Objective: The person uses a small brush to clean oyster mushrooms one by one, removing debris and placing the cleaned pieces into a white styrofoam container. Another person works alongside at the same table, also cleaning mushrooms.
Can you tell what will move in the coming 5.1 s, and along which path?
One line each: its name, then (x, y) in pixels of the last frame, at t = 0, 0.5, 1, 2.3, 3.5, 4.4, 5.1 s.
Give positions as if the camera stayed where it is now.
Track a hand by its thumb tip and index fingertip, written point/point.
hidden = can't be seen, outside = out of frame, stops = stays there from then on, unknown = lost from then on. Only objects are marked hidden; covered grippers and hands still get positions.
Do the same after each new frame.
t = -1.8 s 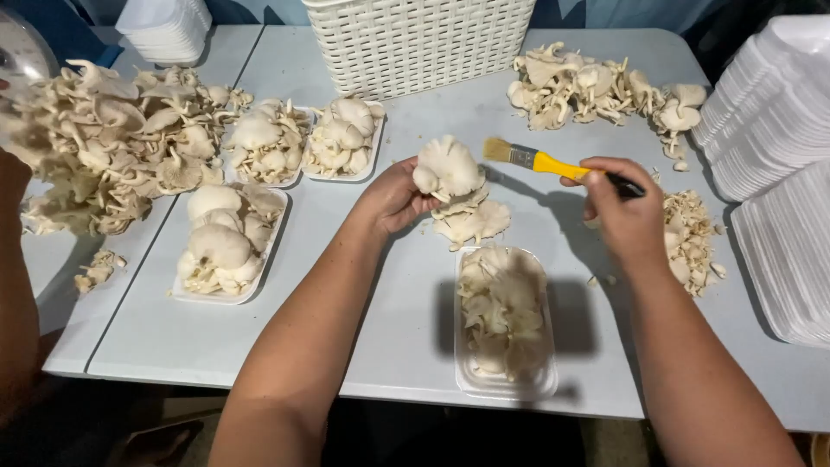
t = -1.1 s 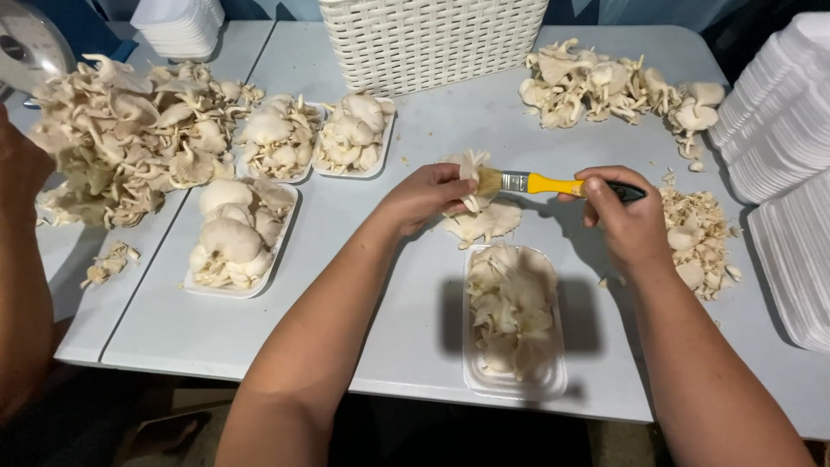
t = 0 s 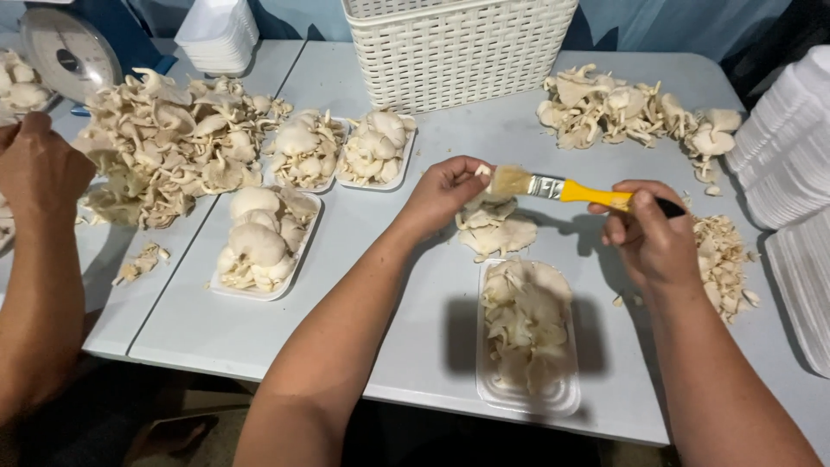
yellow-handled brush: (586, 195) (580, 197) (617, 189) (610, 191) (600, 194) (595, 192) (589, 198)
oyster mushroom with stem: (481, 182) (491, 186) (566, 274) hidden hidden hidden hidden
left hand: (489, 178)/(494, 173) (476, 165)/(481, 162) (557, 283)/(580, 269) (520, 230)/(543, 202) (490, 209)/(491, 212) (493, 212)/(493, 193) (468, 214)/(493, 206)
right hand: (634, 193)/(615, 191) (624, 190)/(611, 191) (658, 183)/(645, 184) (646, 181)/(636, 186) (636, 186)/(627, 188) (641, 185)/(624, 188) (632, 188)/(617, 191)

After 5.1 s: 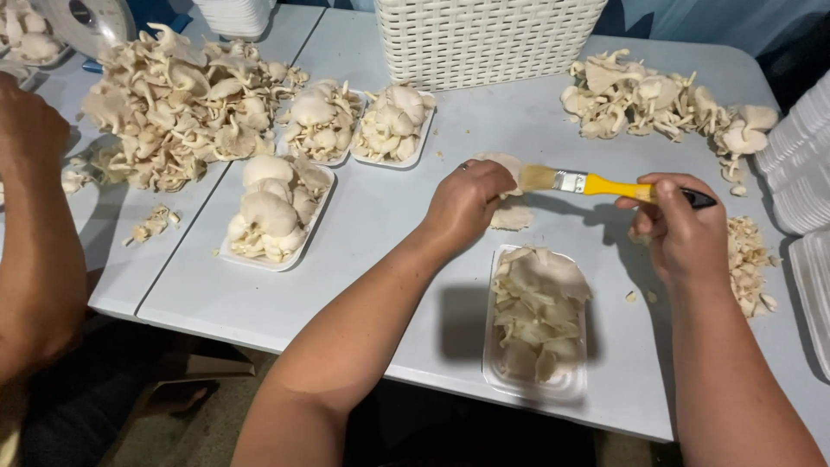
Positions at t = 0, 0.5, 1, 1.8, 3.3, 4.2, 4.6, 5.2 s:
yellow-handled brush: (612, 188) (634, 176) (610, 194) (639, 182) (636, 192) (636, 192) (633, 193) (629, 190)
left hand: (485, 197)/(512, 190) (503, 191)/(507, 201) (503, 202)/(520, 189) (515, 189)/(519, 170) (546, 361)/(553, 365) (594, 383)/(590, 380) (568, 405)/(585, 391) (562, 364)/(577, 355)
right hand: (659, 179)/(642, 182) (681, 174)/(667, 177) (651, 185)/(635, 189) (675, 176)/(666, 178) (666, 186)/(662, 190) (664, 190)/(656, 188) stops

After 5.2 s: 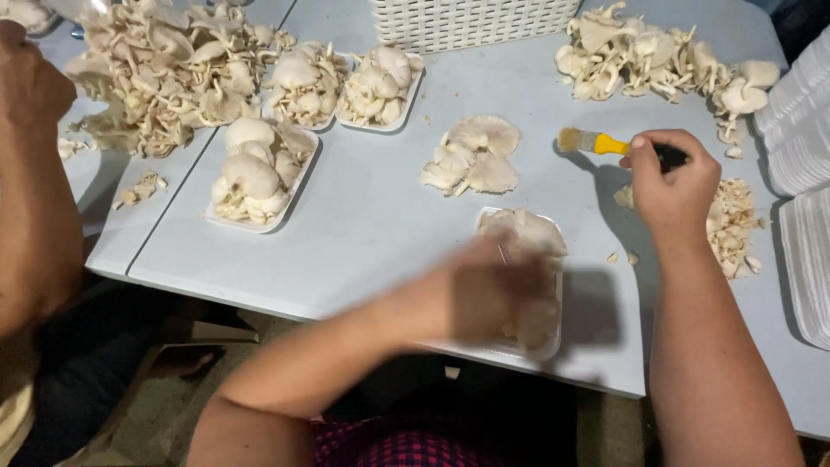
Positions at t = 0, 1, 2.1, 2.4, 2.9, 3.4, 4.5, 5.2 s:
yellow-handled brush: (612, 145) (588, 151) (622, 131) (588, 150) (641, 139) (634, 139) (609, 145) (584, 148)
round oyster mushroom: (451, 161) (456, 167) (491, 140) (494, 143) (505, 283) (513, 287) (500, 290) (500, 290)
pale oyster mushroom: hidden hidden hidden hidden (449, 172) (449, 172) (451, 159) (491, 136)
left hand: (529, 314)/(543, 306) (423, 157)/(455, 153) (474, 149)/(472, 141) (477, 148)/(482, 144) (491, 311)/(506, 279) (511, 330)/(511, 310) (447, 159)/(453, 167) (462, 128)/(479, 121)
right hand: (642, 142)/(635, 143) (622, 141)/(615, 147) (675, 124)/(657, 128) (635, 141)/(620, 144) (682, 134)/(675, 138) (675, 128)/(664, 135) (649, 135)/(637, 143) (639, 139)/(622, 139)

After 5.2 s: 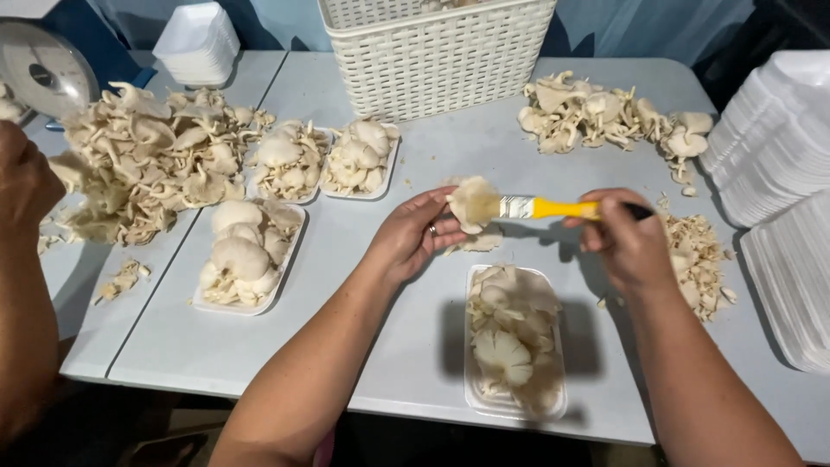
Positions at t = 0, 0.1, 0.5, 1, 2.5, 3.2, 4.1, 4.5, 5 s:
yellow-handled brush: (559, 209) (556, 209) (545, 217) (566, 209) (592, 200) (609, 191) (587, 194) (577, 194) (484, 230)
white foam tray of mushrooms: (515, 340) (515, 340) (515, 340) (515, 340) (515, 340) (515, 340) (515, 335) (516, 288) (590, 193)
pale oyster mushroom: (472, 204) (473, 201) (470, 202) (475, 219) hidden (513, 357) hidden hidden hidden
left hand: (444, 199)/(459, 191) (444, 200)/(459, 190) (447, 205)/(459, 195) (455, 223)/(465, 224) (560, 406)/(552, 373) (457, 348)/(454, 310) (482, 393)/(478, 350) (486, 357)/(486, 299) (547, 261)/(547, 211)
right hand: (606, 199)/(591, 199) (599, 200)/(586, 201) (585, 210)/(571, 208) (614, 197)/(595, 198) (630, 189)/(618, 193) (651, 180)/(641, 186) (627, 182)/(615, 188) (615, 185)/(603, 188) (561, 204)/(561, 192)

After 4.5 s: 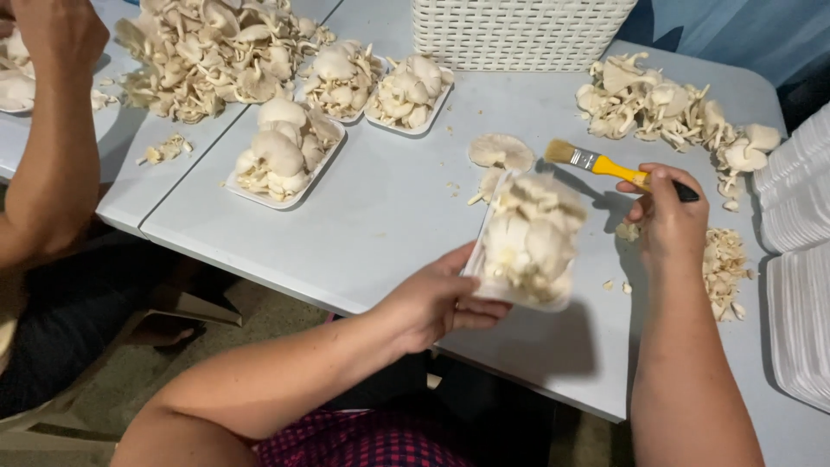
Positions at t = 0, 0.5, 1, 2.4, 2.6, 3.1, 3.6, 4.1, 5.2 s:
yellow-handled brush: (615, 170) (513, 186) (518, 189) (618, 163) (614, 166) (613, 167) (624, 166) (568, 149) (591, 161)
white foam tray of mushrooms: (529, 240) (630, 162) (606, 177) (356, 183) stops
left hand: (484, 288)/(498, 243) (569, 211)/(582, 168) (549, 221)/(548, 181) (317, 217)/(322, 193) (313, 213)/(312, 190) (306, 208)/(307, 185) (298, 200)/(294, 187) (679, 209)/(705, 189) (752, 449)/outside
right hand: (656, 168)/(643, 169) (596, 176)/(599, 166) (586, 158)/(597, 140) (662, 166)/(660, 154) (658, 171)/(656, 153) (657, 168)/(656, 150) (665, 166)/(663, 157) (598, 188)/(602, 171) (591, 191)/(589, 168)

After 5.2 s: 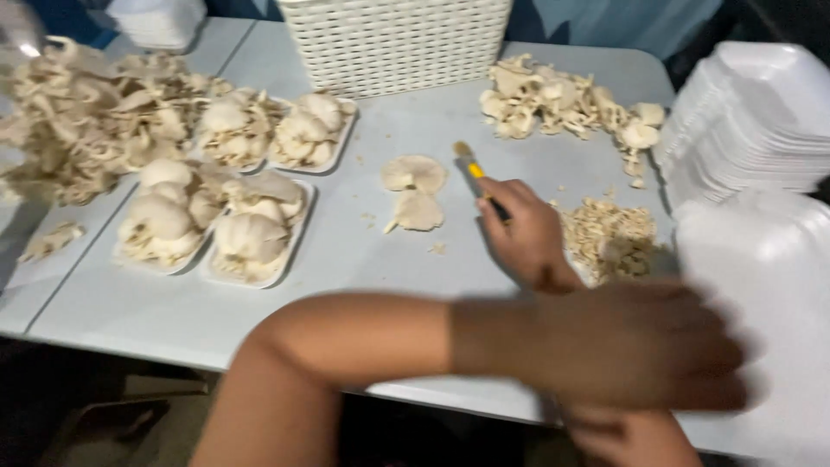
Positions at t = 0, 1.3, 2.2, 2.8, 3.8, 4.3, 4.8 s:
yellow-handled brush: (477, 174) (498, 178) (515, 190) (497, 197) (506, 184) (518, 183) (511, 188)
empty white foam tray: (765, 305) (433, 329) (347, 307) (347, 307) (347, 307) (389, 331) (425, 326)
tiny mushroom piece: (437, 248) hidden hidden (415, 203) (413, 201) (417, 241) (421, 278)
left hand: (659, 448)/(738, 389) (422, 276)/(428, 273) (432, 244)/(422, 252) (405, 196)/(414, 203) (408, 205)/(418, 196) (430, 280)/(438, 278) (411, 233)/(414, 220)
right hand: (484, 204)/(479, 180) (520, 183)/(514, 175) (556, 171)/(538, 182) (535, 179)/(520, 190) (546, 170)/(528, 177) (556, 170)/(541, 181) (547, 173)/(531, 184)

